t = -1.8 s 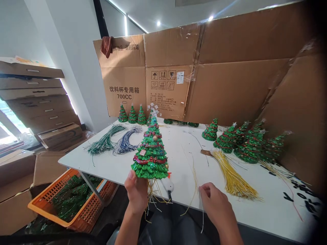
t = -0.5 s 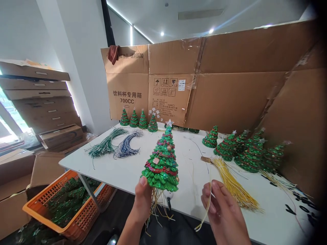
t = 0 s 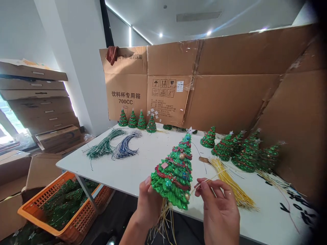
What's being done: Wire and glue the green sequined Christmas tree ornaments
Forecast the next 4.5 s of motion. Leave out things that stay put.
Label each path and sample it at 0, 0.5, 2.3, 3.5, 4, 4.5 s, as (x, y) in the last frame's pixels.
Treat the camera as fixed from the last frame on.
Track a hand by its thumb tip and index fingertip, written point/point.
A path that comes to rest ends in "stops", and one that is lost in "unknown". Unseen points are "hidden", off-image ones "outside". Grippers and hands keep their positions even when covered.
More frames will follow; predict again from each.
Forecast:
green sequined Christmas tree ornament: (176, 174) (176, 174) (176, 172) (191, 179) (190, 179) (197, 183)
single yellow wire strand: (205, 181) (192, 171) (207, 222) (225, 211) (230, 207) (186, 199)
left hand: (151, 174)/(169, 173) (151, 176)/(171, 169) (176, 195)/(170, 170) (179, 188)/(173, 178) (185, 193)/(193, 193) (169, 190)/(170, 196)
right hand: (203, 179)/(211, 182) (192, 181)/(192, 175) (190, 201)/(182, 194) (201, 176)/(196, 170) (201, 178)/(194, 172) (213, 179)/(207, 170)

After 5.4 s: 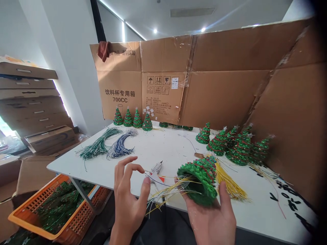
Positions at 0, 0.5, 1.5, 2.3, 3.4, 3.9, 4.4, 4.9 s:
green sequined Christmas tree ornament: (200, 178) (185, 175) (182, 176) stops
left hand: (145, 175)/(144, 175) (174, 191)/(184, 190) (172, 189)/(180, 195) (172, 188)/(179, 193) (177, 192)/(181, 198) (176, 192)/(181, 197) stops
right hand: (219, 175)/(209, 166) (201, 179)/(184, 173) (196, 183)/(187, 169) (196, 182)/(189, 165) (197, 183)/(190, 163) (198, 185)/(190, 163) (197, 185)/(189, 164) (196, 185)/(187, 164)

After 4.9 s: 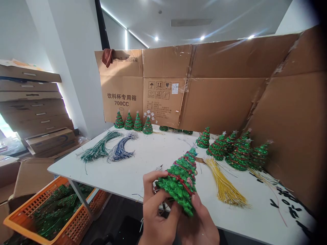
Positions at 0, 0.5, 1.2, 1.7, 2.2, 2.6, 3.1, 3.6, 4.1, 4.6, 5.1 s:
green sequined Christmas tree ornament: (181, 180) (180, 177) (140, 161) (130, 155) (127, 155) (125, 154) (126, 154) (127, 154) (127, 154) (124, 154) (149, 159)
white hot glue gun: hidden hidden (158, 183) (177, 169) (156, 186) (155, 186) (155, 186) (155, 186) (156, 185) (176, 171) (161, 183)
left hand: (174, 196)/(180, 200) (184, 203)/(182, 190) (143, 172)/(136, 162) (143, 170)/(134, 165) (138, 167)/(131, 162) (135, 167)/(128, 163) (136, 167)/(129, 162) (136, 168)/(129, 162) (136, 168)/(129, 162) (134, 166)/(124, 160) (154, 180)/(145, 162)
right hand: (195, 188)/(187, 168) (198, 188)/(189, 175) (157, 185)/(162, 180) (178, 175)/(170, 169) (152, 192)/(147, 187) (151, 189)/(143, 186) (151, 189)/(145, 184) (150, 188)/(145, 183) (151, 189)/(144, 181) (169, 178)/(167, 174) (157, 183)/(158, 180)

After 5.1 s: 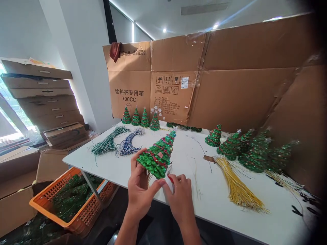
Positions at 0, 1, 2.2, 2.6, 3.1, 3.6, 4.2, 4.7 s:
green sequined Christmas tree ornament: (158, 156) (188, 174) stops
left hand: (164, 177)/(154, 158) (177, 190)/(186, 187) (180, 189)/(185, 185) (180, 189)/(185, 186) (181, 190)/(187, 186) (180, 189)/(186, 189) (177, 188)/(183, 193) (178, 185)/(184, 193)
right hand: (165, 180)/(166, 176) (197, 187)/(196, 166) (195, 187)/(194, 166) (193, 187)/(193, 169) (195, 188)/(195, 164) (199, 189)/(195, 167) (199, 189)/(195, 166) (196, 186)/(194, 166)

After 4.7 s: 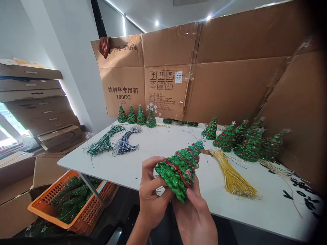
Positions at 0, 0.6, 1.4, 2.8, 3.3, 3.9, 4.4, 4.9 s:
green sequined Christmas tree ornament: (180, 169) (180, 170) (181, 169) (182, 173) (181, 174) (181, 176) (184, 176) (185, 176)
left hand: (173, 180)/(178, 187) (171, 183)/(179, 186) (174, 181)/(178, 186) (180, 219)/(178, 191) (176, 193)/(177, 189) (169, 208)/(177, 189) (176, 225)/(179, 195) (175, 229)/(176, 207)
right hand: (189, 180)/(188, 161) (189, 182)/(187, 160) (189, 183)/(189, 161) (187, 190)/(192, 163) (187, 192)/(189, 165) (184, 194)/(189, 166) (185, 198)/(191, 165) (186, 198)/(191, 166)

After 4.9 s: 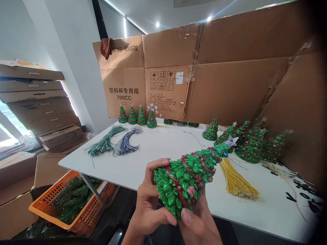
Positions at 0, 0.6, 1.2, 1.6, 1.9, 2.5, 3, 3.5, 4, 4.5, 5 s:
green sequined Christmas tree ornament: (186, 178) (189, 178) (188, 178) (188, 178) (188, 178) (193, 179) (193, 179) (191, 176) (188, 174) (191, 170) (193, 170)
left hand: (177, 232)/(177, 209) (177, 231)/(180, 205) (176, 231)/(180, 200) (178, 231)/(181, 202) (178, 231)/(182, 202) (192, 237)/(189, 204) (193, 240)/(190, 205) (195, 227)/(191, 201) (190, 221)/(184, 190) (186, 201)/(163, 161) (193, 205)/(171, 167)
right hand: (188, 200)/(193, 167) (186, 199)/(194, 168) (187, 201)/(195, 167) (186, 201)/(195, 165) (187, 201)/(195, 165) (196, 205)/(187, 171) (196, 204)/(187, 170) (198, 195)/(188, 167) (195, 194)/(189, 166) (210, 186)/(201, 165) (204, 177)/(196, 163)

